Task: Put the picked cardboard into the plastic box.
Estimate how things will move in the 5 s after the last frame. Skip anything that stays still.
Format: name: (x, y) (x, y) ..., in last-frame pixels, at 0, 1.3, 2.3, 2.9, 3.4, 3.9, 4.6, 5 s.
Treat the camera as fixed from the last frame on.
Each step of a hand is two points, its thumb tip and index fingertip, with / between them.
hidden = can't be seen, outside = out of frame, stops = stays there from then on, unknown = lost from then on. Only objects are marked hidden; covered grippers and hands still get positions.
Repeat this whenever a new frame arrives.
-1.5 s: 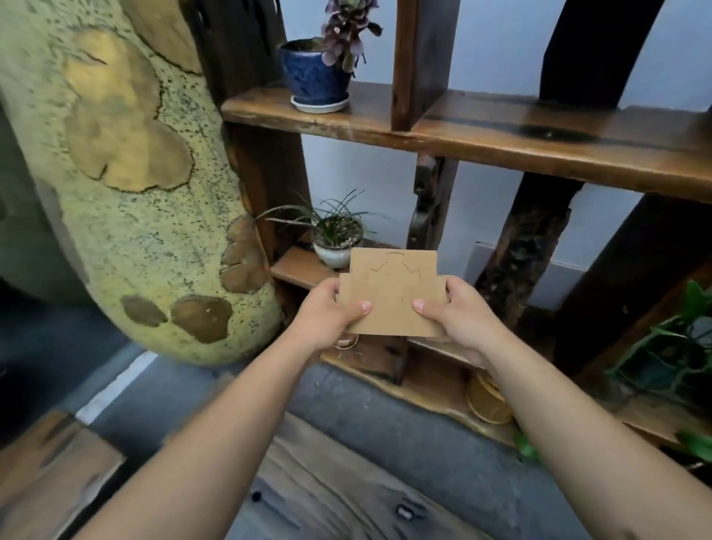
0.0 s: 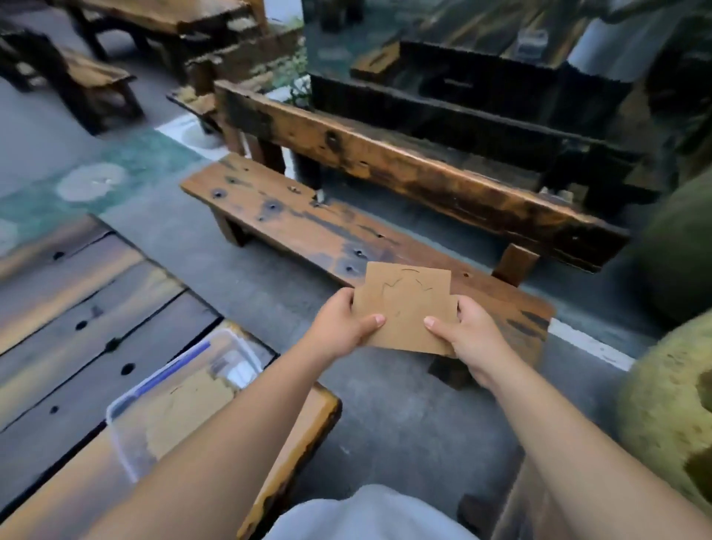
stack of brown cardboard: (406, 308) (175, 405) (188, 410) (196, 408) (202, 412) (204, 413) (201, 412) (198, 412)
left hand: (380, 315)/(366, 299) (157, 426)/(130, 418) (176, 407)/(162, 413) (179, 387)/(168, 389) (183, 393)/(179, 397) (181, 386)/(184, 398) (152, 413)/(177, 416) (153, 412)/(177, 417)
right hand: (422, 316)/(432, 302) (190, 399)/(197, 368) (194, 408)/(212, 383) (173, 384)/(201, 366) (172, 380)/(205, 375) (173, 378)/(200, 389) (200, 361)/(208, 391) (189, 360)/(216, 366)

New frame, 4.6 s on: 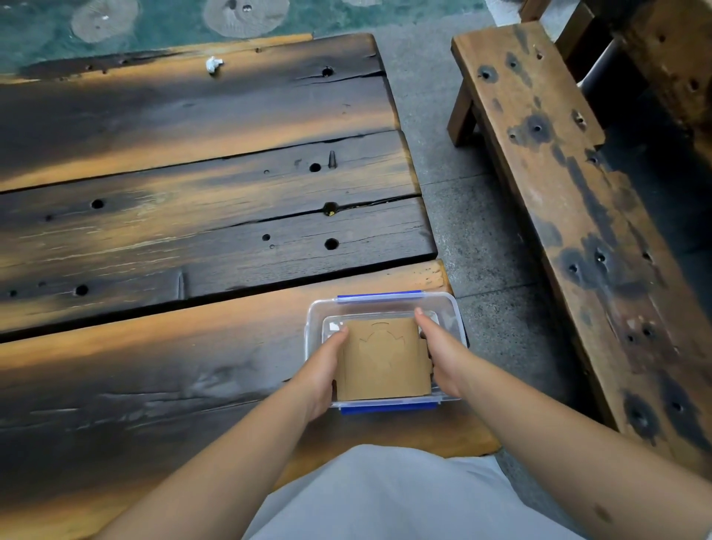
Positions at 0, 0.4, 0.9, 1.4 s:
stack of brown cardboard: (383, 359) (381, 359) (384, 359) (412, 358)
left hand: (347, 328)/(361, 343) (348, 329)/(360, 344) (354, 326)/(365, 343) (387, 331)/(386, 341)
right hand: (410, 308)/(394, 334) (408, 308)/(415, 316) (469, 316)/(445, 315) (469, 315)/(448, 317)

